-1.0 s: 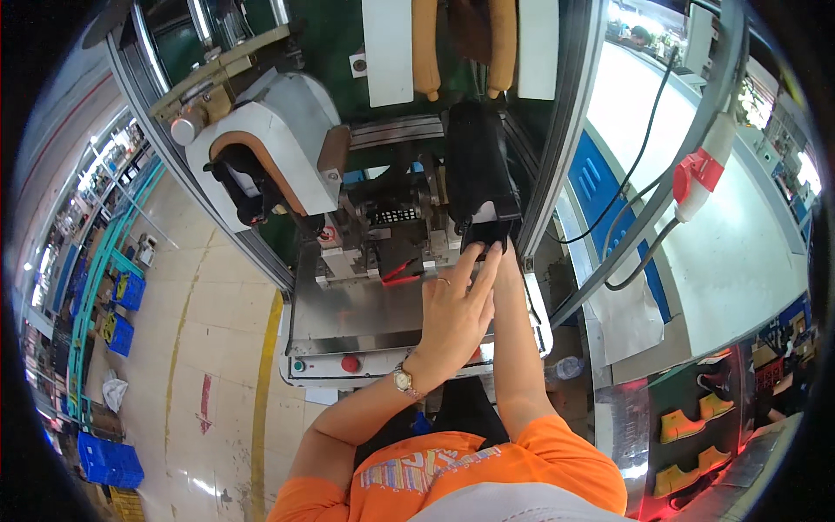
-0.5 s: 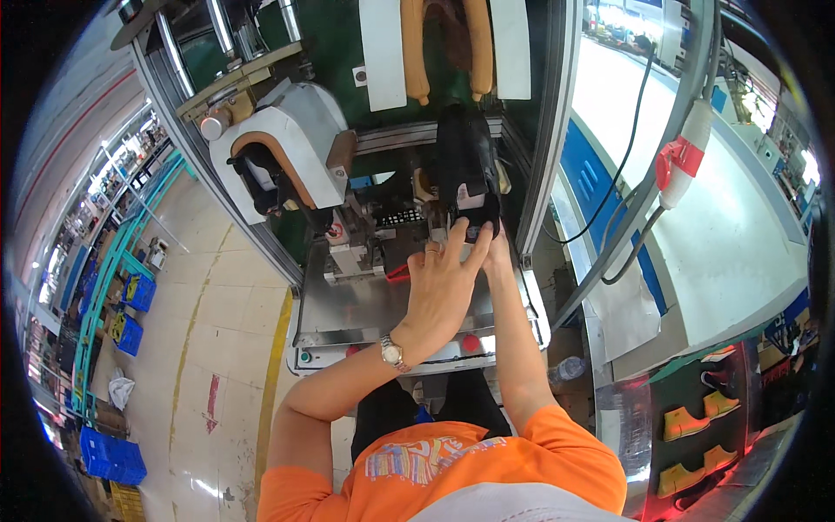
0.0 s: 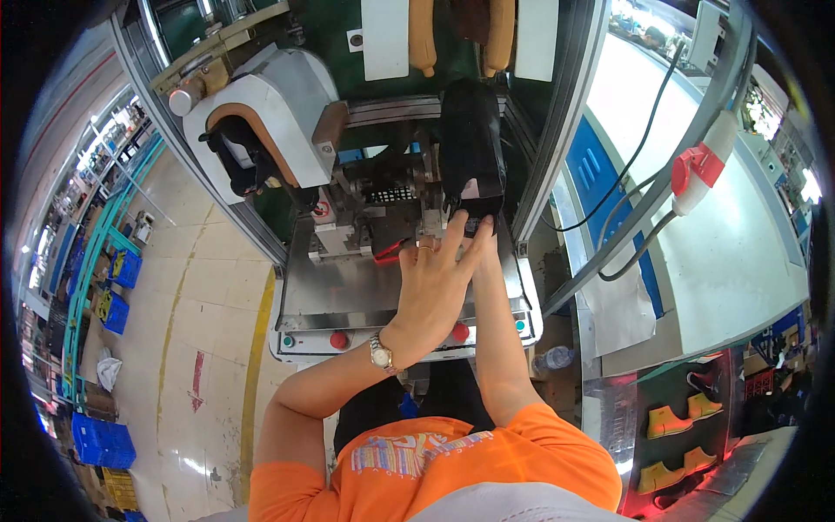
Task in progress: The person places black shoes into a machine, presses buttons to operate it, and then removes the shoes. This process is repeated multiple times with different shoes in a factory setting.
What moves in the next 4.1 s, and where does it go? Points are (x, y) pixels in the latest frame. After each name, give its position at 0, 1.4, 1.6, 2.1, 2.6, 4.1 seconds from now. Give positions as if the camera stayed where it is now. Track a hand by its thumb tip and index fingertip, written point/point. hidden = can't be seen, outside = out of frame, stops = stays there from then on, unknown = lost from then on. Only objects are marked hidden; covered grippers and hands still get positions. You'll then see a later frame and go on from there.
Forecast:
black shoe: (472, 151) (459, 125) stops
black shoe: (244, 157) (244, 157) (244, 157) (229, 202) (486, 352) (688, 402)
left hand: (453, 270)/(485, 225) (279, 269)/(276, 255) (206, 175)/(195, 156) (189, 130)/(185, 118) (566, 278)/(564, 259) (417, 336)/(412, 321)
right hand: (469, 203)/(471, 194) (537, 324)/(553, 312) (538, 328)/(554, 316) (490, 323)/(490, 312) (456, 381)/(486, 314) (423, 346)/(409, 328)

